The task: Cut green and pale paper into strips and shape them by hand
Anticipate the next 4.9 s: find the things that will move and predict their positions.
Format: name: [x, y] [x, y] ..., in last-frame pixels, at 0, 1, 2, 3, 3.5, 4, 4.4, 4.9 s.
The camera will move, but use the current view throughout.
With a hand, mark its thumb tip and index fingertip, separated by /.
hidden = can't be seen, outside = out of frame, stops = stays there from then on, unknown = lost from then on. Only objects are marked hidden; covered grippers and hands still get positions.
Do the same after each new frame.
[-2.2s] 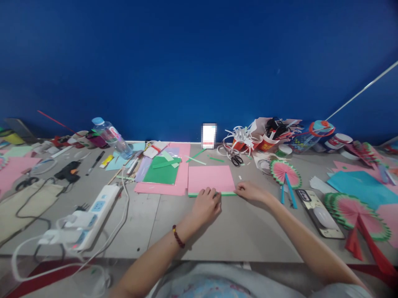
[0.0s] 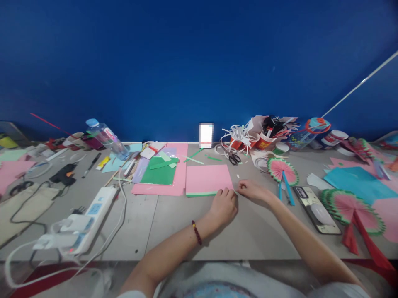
left hand: [235, 204]/[234, 199] [235, 207]/[235, 196] [230, 199]/[232, 196] [230, 196]/[233, 195] [230, 194]/[233, 190] [230, 194]/[231, 192] [225, 186]/[228, 186] [224, 186]/[228, 183]
right hand: [238, 189]/[240, 193] [236, 191]/[235, 192] [232, 176]/[229, 175] [228, 170]/[225, 169] [235, 192]/[233, 194] [235, 190]/[232, 192] [227, 170]/[224, 170] [230, 161]/[233, 154]

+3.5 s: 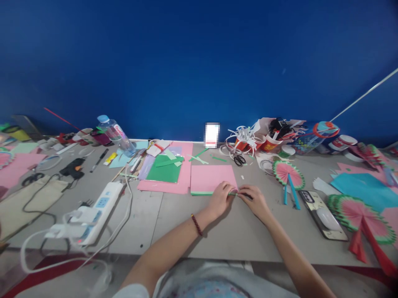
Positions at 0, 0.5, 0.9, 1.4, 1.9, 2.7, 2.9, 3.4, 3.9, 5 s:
black-handled scissors: [238, 158] [238, 158] [238, 158] [237, 158] [244, 169] [252, 169] stops
curled white paper strip: [226, 151] [226, 151] [226, 151] [226, 151] [226, 151] [226, 151] [226, 153] [221, 157] [219, 158] [216, 165]
left hand: [235, 194]/[237, 190] [235, 195]/[236, 193] [229, 186]/[233, 186] [228, 186]/[233, 184] [230, 187]/[234, 186] [226, 180]/[227, 180] [222, 169]/[220, 169] [220, 161]/[221, 161] [219, 159]/[217, 160] [211, 153]/[211, 154]
right hand: [239, 193]/[237, 194] [239, 191]/[237, 192] [232, 170]/[229, 170] [234, 161]/[237, 155] [245, 174]/[243, 167] [239, 160]/[236, 160] [232, 160]/[230, 160] [224, 163]/[223, 163] [221, 160]/[220, 157] [218, 165]/[222, 169]

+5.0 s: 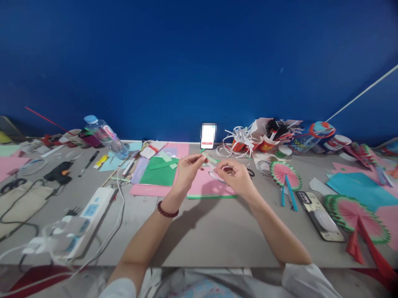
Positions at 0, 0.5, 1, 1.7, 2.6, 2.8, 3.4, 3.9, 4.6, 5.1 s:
left hand: [207, 156]/[207, 157] [213, 163]/[213, 161] [213, 163]/[214, 162] [214, 163]/[214, 163] [214, 163]/[214, 162] [215, 163]/[214, 162] stops

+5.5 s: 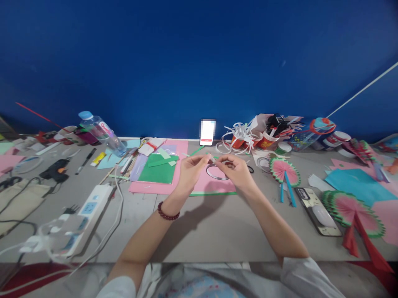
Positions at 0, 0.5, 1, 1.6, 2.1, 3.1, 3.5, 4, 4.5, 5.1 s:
curled white paper strip: [212, 167] [212, 167] [212, 166] [212, 166] [211, 164] [211, 162] [211, 160] [212, 158] [212, 155] [216, 151]
left hand: [211, 156]/[212, 159] [210, 154]/[212, 159] [214, 159]/[213, 161] [213, 156]/[212, 161] [208, 153]/[212, 160] [213, 157]/[211, 163] [212, 156]/[210, 163] [210, 155]/[208, 162] [212, 157]/[209, 160] [216, 164]/[214, 168]
right hand: [215, 163]/[217, 165] [215, 163]/[217, 164] [216, 163]/[216, 163] [215, 163]/[217, 164] [216, 163]/[217, 164] [216, 162]/[217, 162] [216, 162]/[217, 160] [220, 164]/[219, 160] [221, 162]/[221, 159] [224, 159]/[222, 156]

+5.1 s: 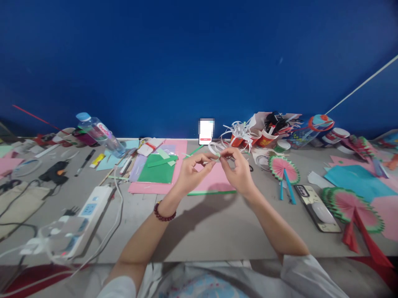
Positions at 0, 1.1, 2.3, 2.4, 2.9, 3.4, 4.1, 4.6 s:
curled white paper strip: [215, 150] [208, 157] [210, 153] [210, 153] [204, 156] [208, 157] [211, 166] [208, 164]
left hand: [214, 163]/[213, 168] [210, 157]/[208, 156] [212, 159]/[213, 161] [212, 158]/[212, 161] [211, 157]/[207, 163] [206, 156]/[204, 157] [214, 168]/[212, 174] [207, 155]/[204, 168]
right hand: [223, 158]/[220, 155] [217, 163]/[215, 158] [216, 160]/[214, 156] [216, 160]/[214, 156] [216, 160]/[213, 157] [218, 161]/[218, 156] [217, 166]/[213, 159] [243, 165]/[244, 164]

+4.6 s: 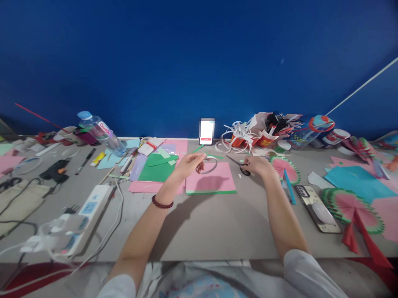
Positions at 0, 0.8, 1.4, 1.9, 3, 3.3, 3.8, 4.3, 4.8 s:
black-handled scissors: [244, 168] [243, 161] [221, 165] [218, 167] [216, 167] [215, 167] [238, 158] [224, 155] [232, 149]
curled white paper strip: [209, 163] [205, 158] [196, 146] [199, 146] [201, 157] [200, 161] [197, 152] [212, 162] [211, 157]
left hand: [207, 154]/[204, 168] [200, 151]/[198, 160] [190, 148]/[192, 157] [193, 151]/[195, 160] [198, 155]/[200, 173] [202, 154]/[205, 171] [195, 150]/[199, 167] [211, 165]/[211, 176] [208, 161]/[210, 170]
right hand: [243, 165]/[244, 164] [242, 162]/[242, 161] [231, 165]/[220, 175] [228, 169]/[218, 178] [221, 168]/[213, 173] [219, 167]/[211, 173] [245, 162]/[229, 163] [217, 163]/[222, 155] [223, 155]/[229, 149]

